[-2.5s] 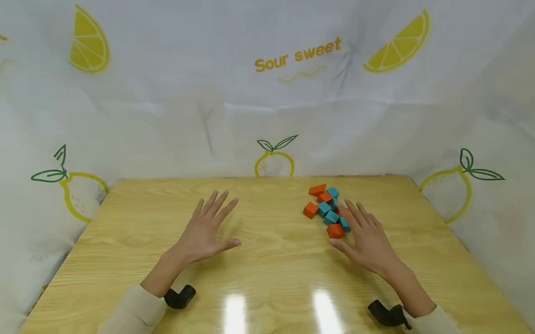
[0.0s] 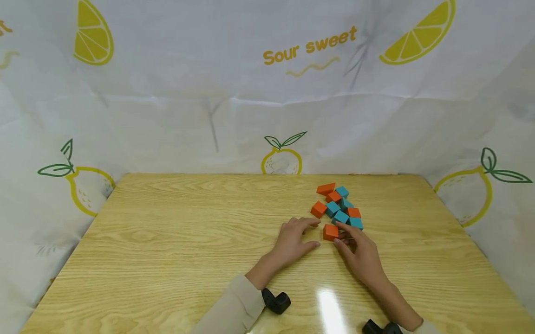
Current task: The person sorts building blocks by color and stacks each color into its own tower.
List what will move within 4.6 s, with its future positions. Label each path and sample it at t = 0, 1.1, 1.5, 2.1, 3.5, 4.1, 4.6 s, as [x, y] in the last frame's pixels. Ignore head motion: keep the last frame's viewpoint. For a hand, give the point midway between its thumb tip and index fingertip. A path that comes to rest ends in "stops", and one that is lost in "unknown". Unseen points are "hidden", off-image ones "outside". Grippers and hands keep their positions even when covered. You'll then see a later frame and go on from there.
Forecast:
orange cube block: [331, 233] [323, 229] [308, 225] [281, 220] [241, 224] stops
left hand: [327, 233] [327, 229] [312, 225] [283, 221] [243, 225] stops
right hand: [343, 233] [335, 232] [319, 227] [291, 221] [250, 224] stops

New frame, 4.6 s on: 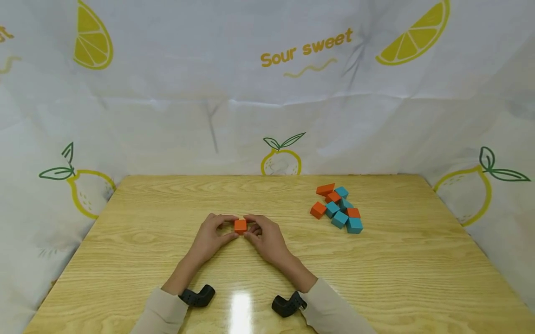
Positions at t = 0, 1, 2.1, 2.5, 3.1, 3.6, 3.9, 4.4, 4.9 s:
orange cube block: [318, 210] [318, 210] [317, 209] [315, 210] [312, 212] [310, 212] [307, 213] [302, 210] [295, 210]
right hand: [249, 227] [279, 208] [321, 209] [319, 211] [320, 211] [317, 213] [315, 213] [310, 212] [303, 211]

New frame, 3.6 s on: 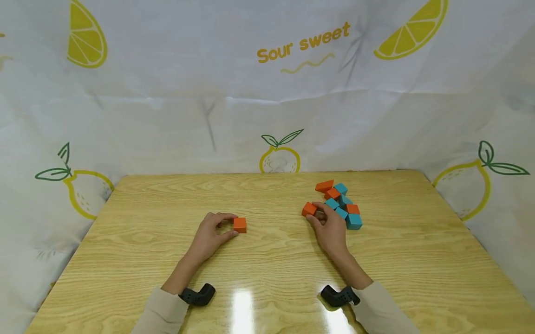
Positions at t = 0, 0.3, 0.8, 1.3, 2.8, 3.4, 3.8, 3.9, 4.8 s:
orange cube block: [309, 210] [306, 210] [301, 208] [294, 208] [258, 219] [252, 222] stops
right hand: [317, 210] [314, 210] [310, 209] [302, 208] [264, 220] [257, 222] stops

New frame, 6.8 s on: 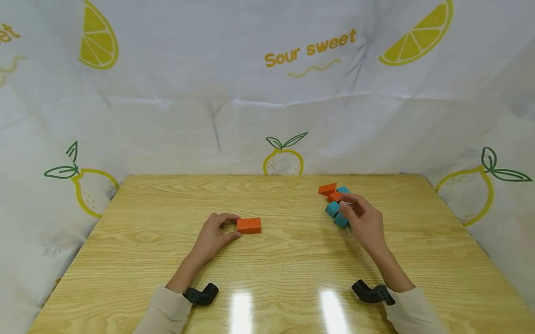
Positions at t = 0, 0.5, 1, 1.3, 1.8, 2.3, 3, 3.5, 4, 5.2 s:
orange cube block: [355, 212] [355, 212] [355, 212] [353, 212] [354, 212] [355, 213] [354, 213] [357, 212] [357, 208] [314, 205]
right hand: [348, 201] [369, 203] [367, 210] [367, 211] [368, 213] [370, 212] [367, 212] [370, 211] [371, 207] [327, 203]

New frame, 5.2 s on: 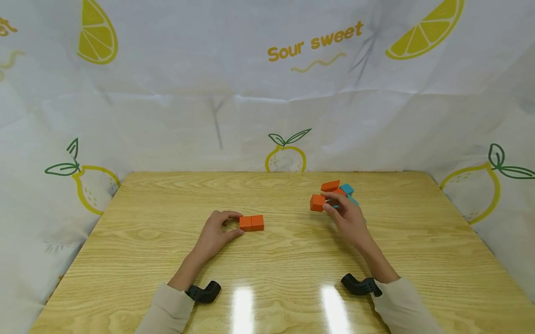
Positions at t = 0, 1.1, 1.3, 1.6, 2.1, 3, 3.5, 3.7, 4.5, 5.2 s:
orange cube block: [318, 203] [272, 210] [264, 213] [255, 214] [246, 216] stops
right hand: [330, 201] [283, 208] [274, 210] [265, 211] [255, 212] stops

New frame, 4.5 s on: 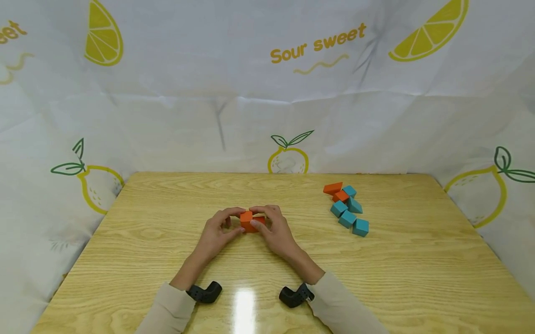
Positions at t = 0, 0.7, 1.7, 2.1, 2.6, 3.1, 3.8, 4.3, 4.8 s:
orange cube block: [340, 197] [340, 197] [340, 197] [340, 197] [340, 197] [340, 197] [340, 197] [340, 196] [328, 200]
right hand: [256, 217] [256, 217] [265, 213] [264, 215] [282, 204] [317, 193] [347, 188] [345, 192] [336, 194]

